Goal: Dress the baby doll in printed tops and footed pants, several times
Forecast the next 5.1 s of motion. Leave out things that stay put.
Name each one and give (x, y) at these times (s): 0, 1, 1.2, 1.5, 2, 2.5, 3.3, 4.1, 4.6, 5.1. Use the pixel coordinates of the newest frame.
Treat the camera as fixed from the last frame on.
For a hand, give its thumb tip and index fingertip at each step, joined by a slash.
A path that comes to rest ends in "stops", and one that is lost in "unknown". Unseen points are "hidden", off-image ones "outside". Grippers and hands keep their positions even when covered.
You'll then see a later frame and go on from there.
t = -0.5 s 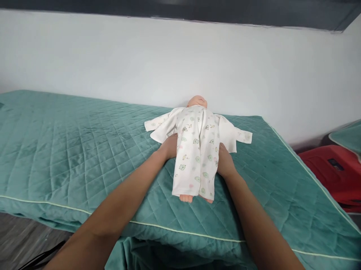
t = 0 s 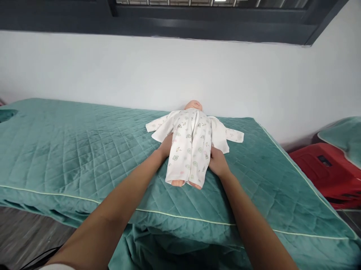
left hand: (182, 140)/(186, 139) (171, 146)/(173, 148) (164, 145)/(169, 148) (160, 139)/(161, 137) (157, 138)/(156, 138) (172, 127)/(169, 131) (190, 125)/(194, 122) (187, 112)/(193, 111) (223, 127)/(214, 126) (216, 139)/(218, 141)
right hand: (201, 152)/(198, 148) (206, 150)/(207, 155) (222, 143)/(220, 147) (221, 148)/(225, 147) (235, 145)/(231, 143) (234, 142)/(232, 142) (234, 136)/(238, 133) (212, 127)/(210, 133) (215, 125)/(216, 124) (216, 126)/(217, 126)

